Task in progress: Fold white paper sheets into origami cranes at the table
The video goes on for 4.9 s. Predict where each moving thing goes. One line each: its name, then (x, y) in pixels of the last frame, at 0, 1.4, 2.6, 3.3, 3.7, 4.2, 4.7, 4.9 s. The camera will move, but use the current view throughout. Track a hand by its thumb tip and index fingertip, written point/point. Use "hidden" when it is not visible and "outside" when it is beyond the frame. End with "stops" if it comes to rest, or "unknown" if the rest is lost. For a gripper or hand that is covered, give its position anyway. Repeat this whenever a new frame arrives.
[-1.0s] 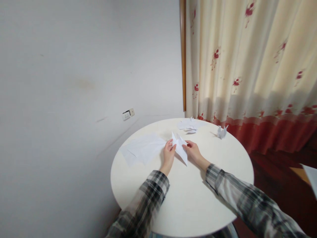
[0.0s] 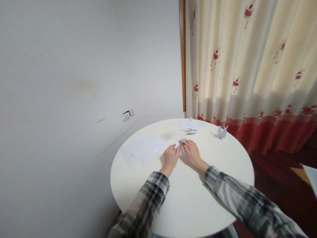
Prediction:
left hand: (178, 147)/(180, 152) (169, 144)/(168, 146) (172, 145)/(173, 144) (170, 143)/(171, 142) (170, 143)/(172, 142) (172, 144)/(171, 143) (175, 147)/(172, 141) (176, 151)/(174, 144)
right hand: (183, 144)/(181, 144) (194, 138)/(193, 144) (192, 142)/(192, 141) (191, 143)/(190, 142) (189, 146)/(187, 142) (192, 144)/(190, 140) unknown

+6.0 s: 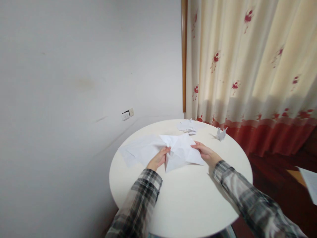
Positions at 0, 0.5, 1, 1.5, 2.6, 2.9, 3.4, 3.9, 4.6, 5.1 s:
creased white origami sheet: (181, 150) (181, 150) (181, 148) (180, 144) (180, 143) (176, 146) (179, 153) (182, 154) (175, 153) (178, 152)
left hand: (171, 149)/(172, 149) (172, 148)/(173, 145) (171, 150)/(170, 147) (178, 150)/(178, 141) (164, 144)/(164, 138) (172, 149)/(176, 142) (174, 153)/(172, 147) (178, 154)/(172, 147) (174, 153)/(178, 153) (188, 163)/(184, 152)
right hand: (191, 148)/(188, 142) (191, 147)/(189, 142) (191, 147)/(191, 143) (189, 147)/(190, 142) (176, 162)/(177, 154) (176, 156)/(175, 160) (175, 157)/(176, 150) unknown

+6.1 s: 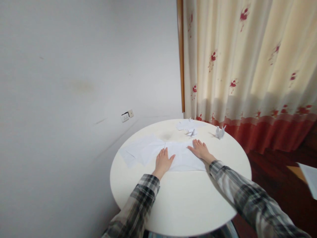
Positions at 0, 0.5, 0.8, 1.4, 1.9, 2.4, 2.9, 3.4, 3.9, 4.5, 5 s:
creased white origami sheet: (183, 156) (184, 157) (160, 142) (145, 148) (130, 148) stops
white paper crane: (191, 134) (191, 134) (191, 134) (191, 134) (191, 134) (192, 135) (190, 138) (174, 147) (174, 148) (172, 146) (172, 146)
left hand: (174, 155)/(166, 149) (168, 152)/(170, 151) (149, 148)/(148, 144) (165, 150)/(165, 143) (174, 152)/(172, 150) (167, 151)/(161, 148) (169, 150)/(167, 145) (174, 149)/(171, 143) (174, 148)/(172, 147) (170, 146)/(169, 146) (171, 146)/(170, 146)
right hand: (188, 146)/(194, 141) (193, 143)/(196, 138) (194, 144)/(197, 141) (192, 143)/(194, 137) (188, 142)/(192, 134) (191, 142)/(195, 134) (196, 138)/(193, 139) (180, 149)/(177, 146) (181, 149)/(176, 145) (176, 151)/(177, 146) (177, 149)/(175, 146)

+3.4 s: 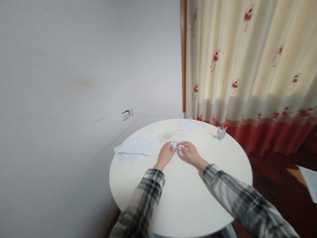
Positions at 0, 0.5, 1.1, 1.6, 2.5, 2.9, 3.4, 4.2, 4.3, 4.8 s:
right hand: (181, 148)/(178, 145) (182, 148)/(178, 144) (178, 150)/(178, 145) (179, 148)/(177, 145) (182, 144)/(179, 145) (182, 144)/(180, 146) (183, 147)/(181, 146) (184, 142)/(183, 146) stops

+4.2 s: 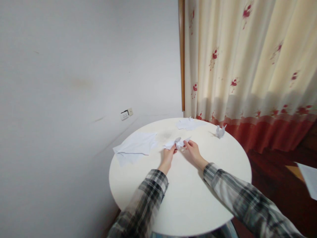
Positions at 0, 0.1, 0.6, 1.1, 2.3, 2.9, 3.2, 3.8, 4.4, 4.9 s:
left hand: (177, 144)/(176, 143) (176, 144)/(176, 142) (176, 144)/(177, 143) (177, 144)/(177, 144) (178, 148)/(174, 142) (175, 148)/(177, 145) (174, 148)/(177, 146) (173, 148)/(176, 145) (175, 150)/(175, 152) (177, 148)/(178, 146)
right hand: (184, 141)/(183, 146) (184, 141)/(183, 145) (185, 140)/(183, 143) (185, 144)/(187, 140) (181, 144)/(180, 144) (184, 141)/(184, 141) (187, 139)/(187, 142) (187, 139)/(187, 142) (186, 142)/(184, 142) (177, 153)/(178, 155)

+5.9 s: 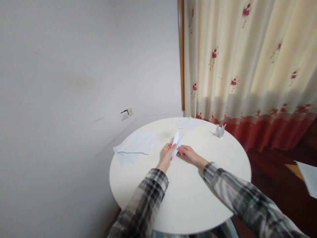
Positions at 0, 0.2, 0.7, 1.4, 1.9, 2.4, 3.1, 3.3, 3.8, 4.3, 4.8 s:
white paper crane: (176, 144) (179, 148) (182, 154) (182, 159) (180, 157) (181, 151) (182, 151) (182, 151) (182, 150) (184, 145) (186, 144)
left hand: (177, 144)/(174, 145) (180, 146)/(177, 146) (176, 144)/(177, 143) (172, 144)/(171, 145) (171, 143)/(170, 141) (181, 147)/(179, 148) (182, 147)/(178, 149) (182, 146)/(179, 148) (181, 146)/(179, 149) (184, 148)/(182, 150) (183, 149)/(181, 151)
right hand: (178, 148)/(179, 154) (183, 141)/(183, 147) (180, 147)/(180, 149) (179, 154)/(180, 155) (179, 152)/(179, 153) (181, 145)/(184, 143) (180, 146)/(180, 145) (182, 145)/(182, 144) (182, 145)/(182, 144) (187, 140)/(187, 140) (190, 138)/(190, 138)

